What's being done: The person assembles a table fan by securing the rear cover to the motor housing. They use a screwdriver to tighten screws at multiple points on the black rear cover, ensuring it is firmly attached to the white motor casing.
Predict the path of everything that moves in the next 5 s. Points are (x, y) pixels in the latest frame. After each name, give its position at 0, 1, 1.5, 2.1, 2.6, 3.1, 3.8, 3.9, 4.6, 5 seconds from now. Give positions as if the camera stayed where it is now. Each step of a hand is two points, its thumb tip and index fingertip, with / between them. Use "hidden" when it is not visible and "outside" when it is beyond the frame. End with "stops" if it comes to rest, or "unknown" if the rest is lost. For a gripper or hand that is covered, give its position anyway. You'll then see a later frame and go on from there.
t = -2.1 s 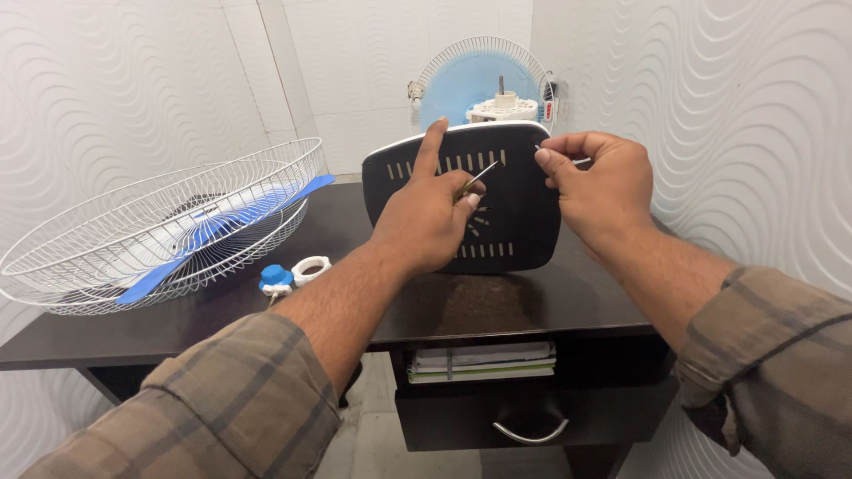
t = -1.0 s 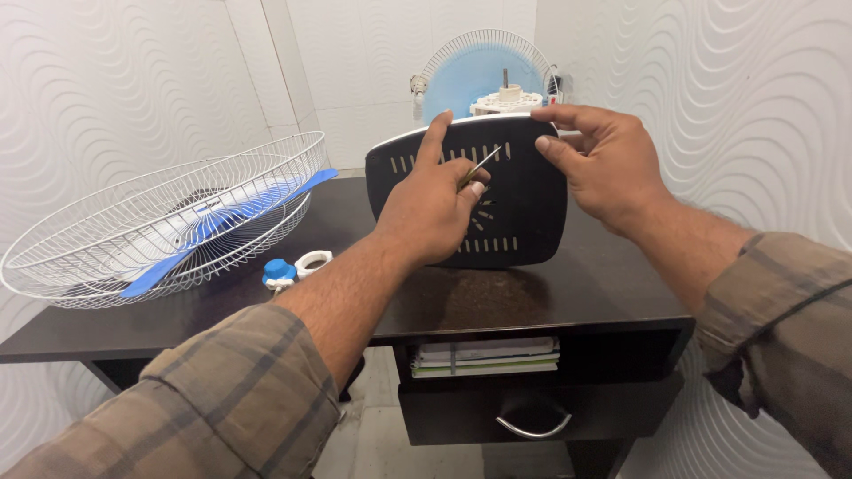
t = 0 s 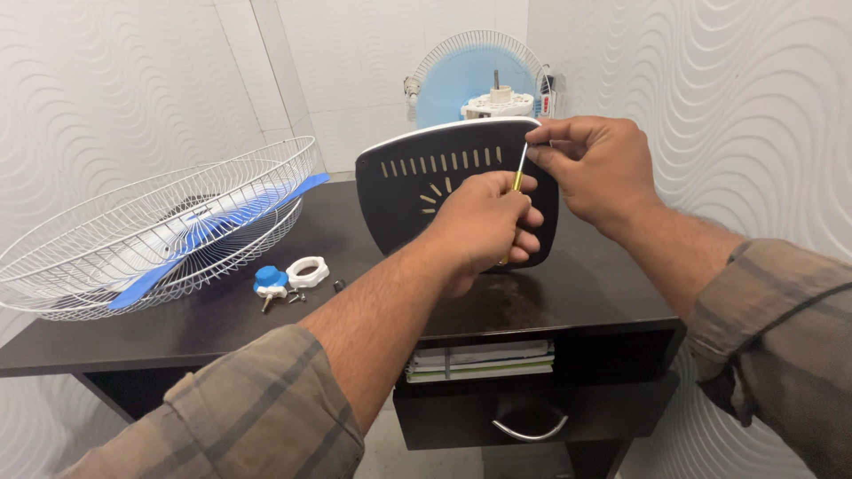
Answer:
yellow-handled screwdriver: (516, 185) (517, 208) (516, 199) (521, 197) (522, 198) (529, 196) stops
left hand: (519, 206)/(533, 192) (521, 188)/(540, 185) (520, 172)/(548, 184) (526, 170)/(555, 184) (519, 161)/(551, 183) (529, 182)/(549, 193) (524, 166)/(542, 200) (512, 174)/(542, 199) (540, 180)/(550, 203) (509, 167)/(547, 204)
right hand: (535, 153)/(535, 142) (538, 156)/(532, 143) (542, 154)/(542, 137) (539, 144)/(533, 177) (526, 151)/(532, 168) (534, 146)/(526, 169) (529, 151)/(522, 175) (525, 148)/(521, 176) (534, 144)/(530, 174) (530, 152)/(521, 176)

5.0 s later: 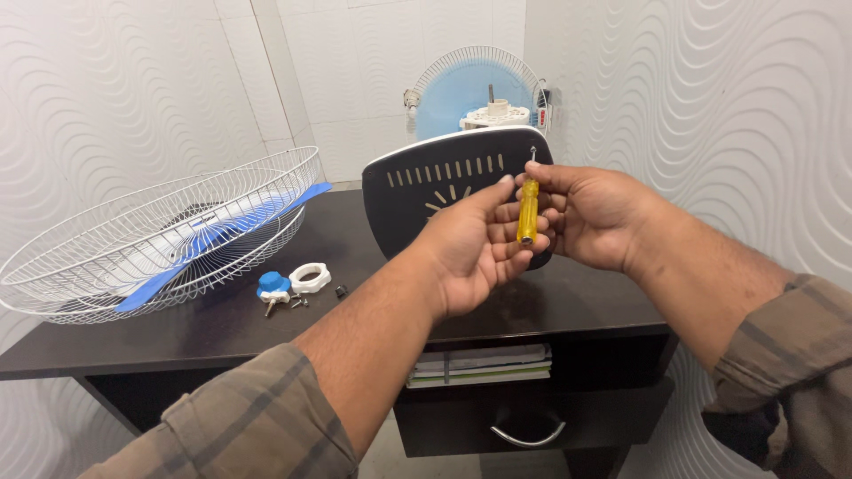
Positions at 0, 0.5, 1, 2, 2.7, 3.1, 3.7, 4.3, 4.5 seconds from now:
yellow-handled screwdriver: (530, 205) (529, 199) (526, 198) (527, 194) (527, 201) (530, 192) (527, 195) (550, 204) (546, 200)
left hand: (509, 177)/(546, 214) (522, 188)/(543, 210) (529, 187)/(534, 207) (524, 186)/(535, 207) (534, 179)/(540, 210) (527, 181)/(546, 206) (538, 183)/(532, 206) (533, 194)/(555, 223) (538, 195)/(562, 222)

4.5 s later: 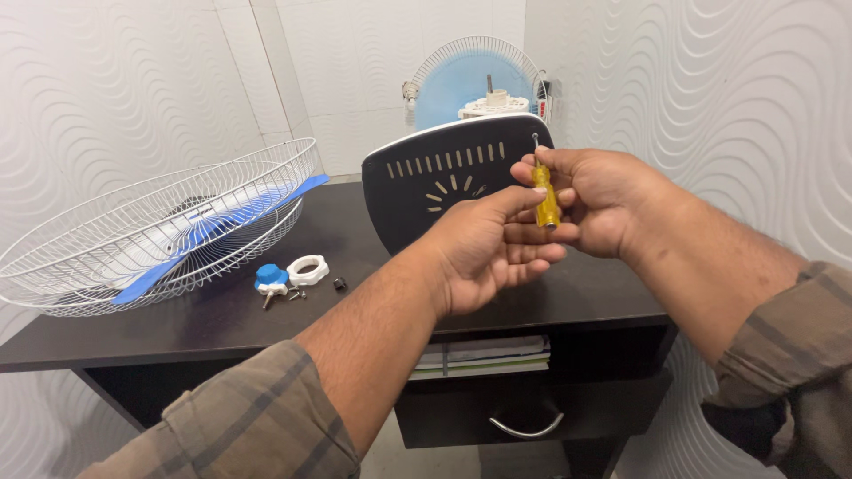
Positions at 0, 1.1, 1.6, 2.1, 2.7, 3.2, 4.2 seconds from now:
yellow-handled screwdriver: (543, 190) (536, 191) (539, 193) (540, 191) (537, 184) (530, 184) (528, 182)
left hand: (536, 185)/(560, 213) (543, 175)/(549, 210) (534, 186)/(553, 209) (533, 187)/(558, 203) (534, 186)/(559, 204) (542, 184)/(537, 207) (528, 178)/(538, 198)
right hand: (543, 149)/(529, 164) (531, 151)/(524, 168) (529, 148)/(530, 168) (531, 147)/(530, 166) (539, 147)/(529, 163) (525, 144)/(526, 169) (530, 145)/(529, 170)

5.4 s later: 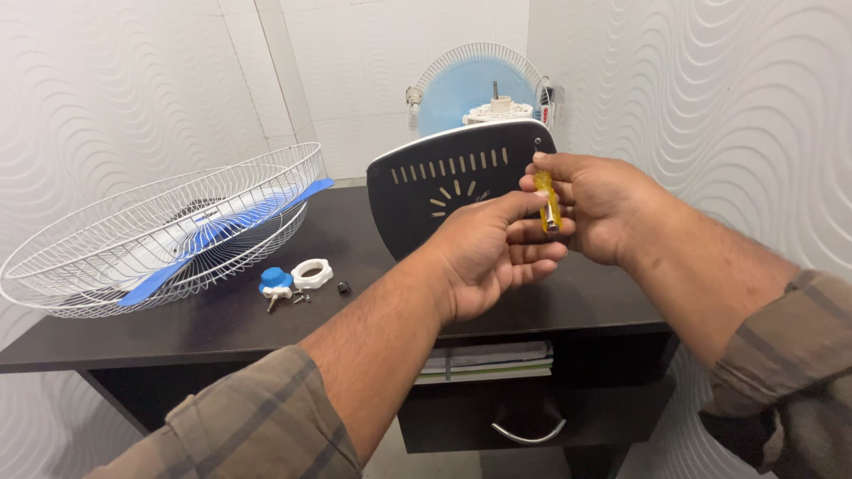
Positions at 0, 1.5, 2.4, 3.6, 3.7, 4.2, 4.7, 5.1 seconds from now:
left hand: (542, 192)/(560, 211) (551, 197)/(555, 212) (535, 190)/(542, 207) (532, 189)/(539, 210) (533, 190)/(543, 211) (527, 194)/(553, 211) stops

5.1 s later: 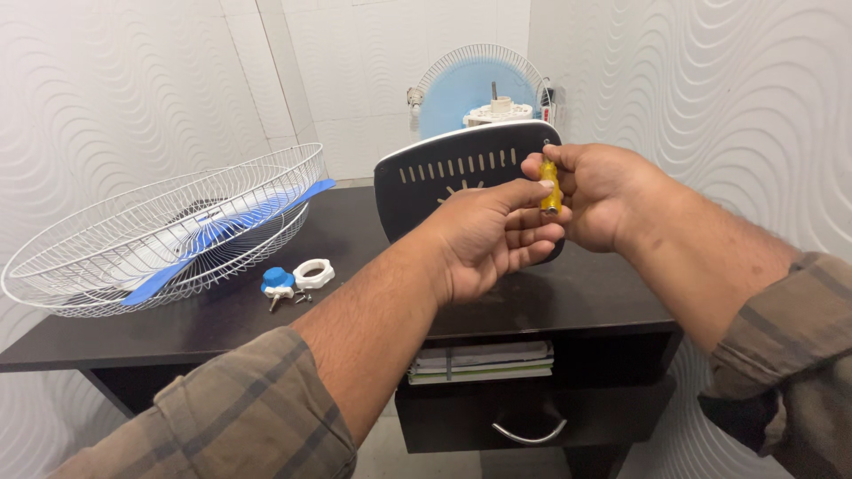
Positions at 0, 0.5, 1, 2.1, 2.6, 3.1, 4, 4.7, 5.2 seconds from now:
yellow-handled screwdriver: (550, 182) (537, 179) (539, 179) (547, 190) (568, 203) (577, 194) (565, 192) (570, 206) (528, 208)
left hand: (546, 182)/(558, 204) (536, 179)/(539, 197) (546, 175)/(550, 198) (518, 172)/(505, 189) (444, 216)/(443, 128) (447, 213)/(448, 125) (450, 218)/(448, 127) (448, 225)/(442, 127) (514, 208)/(490, 195)
right hand: (553, 148)/(535, 165) (543, 147)/(541, 166) (551, 143)/(539, 159) (547, 149)/(534, 169) (552, 162)/(550, 173) (564, 152)/(563, 166) (557, 147)/(546, 159) (552, 150)/(541, 169) (544, 158)/(535, 167)

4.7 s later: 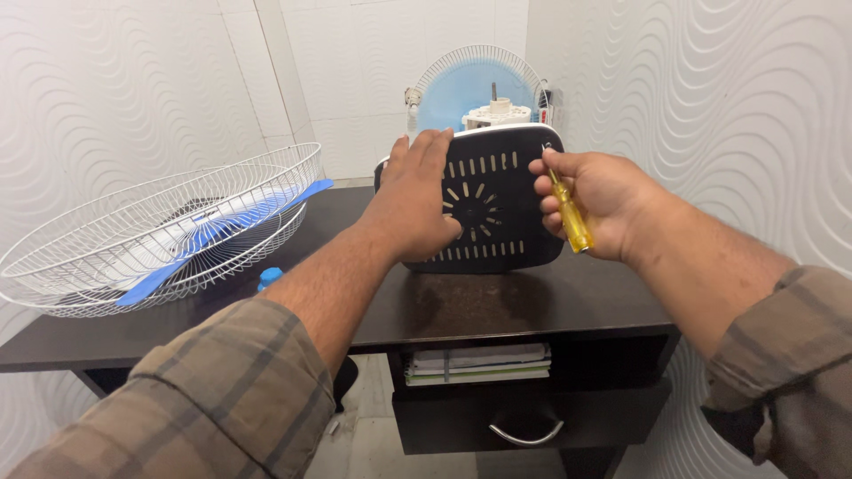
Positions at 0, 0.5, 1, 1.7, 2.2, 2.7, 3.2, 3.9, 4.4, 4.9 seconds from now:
yellow-handled screwdriver: (567, 208) (525, 210) (518, 181) (519, 181) (519, 183) (522, 185) (531, 192) (529, 176) (522, 205) (443, 269)
left hand: (446, 226)/(440, 128) (512, 210)/(487, 197) (518, 203)/(537, 216) (517, 200)/(539, 210) (518, 201)/(539, 210) (517, 205)/(539, 213) (525, 191)/(558, 205) (532, 198)/(529, 226) (514, 224)/(504, 227) (439, 286)/(426, 286)
right hand: (550, 152)/(538, 171) (541, 160)/(533, 169) (559, 165)/(580, 136) (555, 171)/(554, 151) (555, 172)/(551, 156) (553, 169)/(552, 157) (552, 172)/(546, 148) (556, 174)/(553, 151) (552, 190)/(577, 156) (505, 239)/(527, 252)

